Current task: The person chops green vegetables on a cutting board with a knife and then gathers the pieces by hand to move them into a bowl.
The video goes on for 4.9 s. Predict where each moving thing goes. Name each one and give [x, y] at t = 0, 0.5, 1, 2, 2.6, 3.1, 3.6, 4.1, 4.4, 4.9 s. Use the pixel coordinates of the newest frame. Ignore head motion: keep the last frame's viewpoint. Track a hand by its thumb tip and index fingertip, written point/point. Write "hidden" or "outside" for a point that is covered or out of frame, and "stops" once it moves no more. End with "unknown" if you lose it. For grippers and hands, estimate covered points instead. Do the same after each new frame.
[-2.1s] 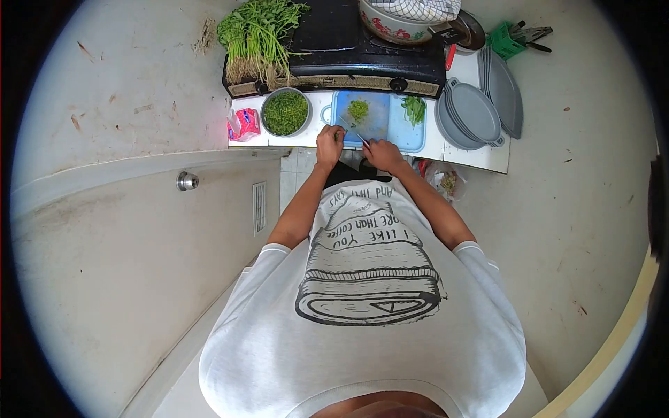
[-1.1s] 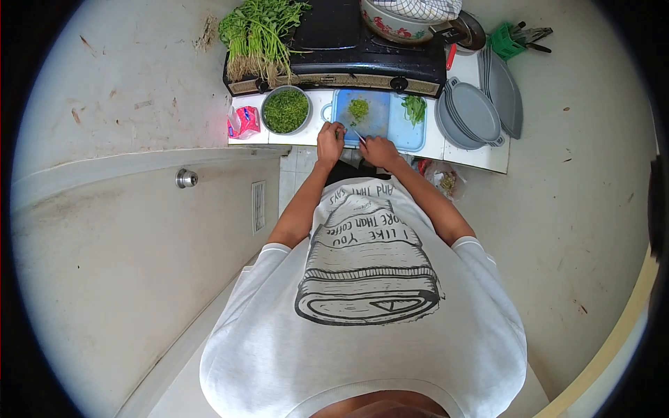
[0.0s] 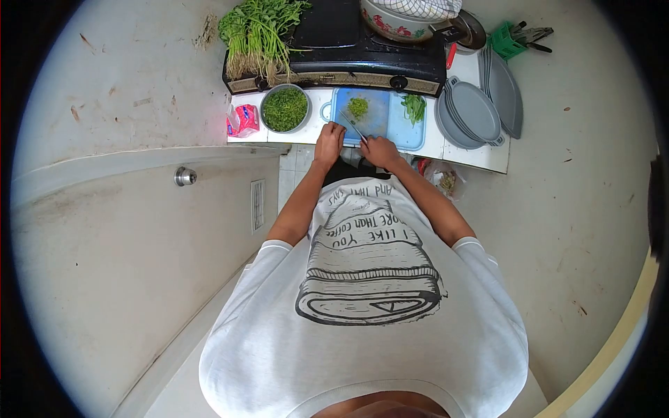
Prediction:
left hand: [343, 132]/[343, 129] [341, 126]/[343, 123] [340, 124]/[344, 121] [340, 123]/[342, 119] [339, 122]/[341, 120] [337, 118]/[339, 116] [341, 121]/[343, 119] stops

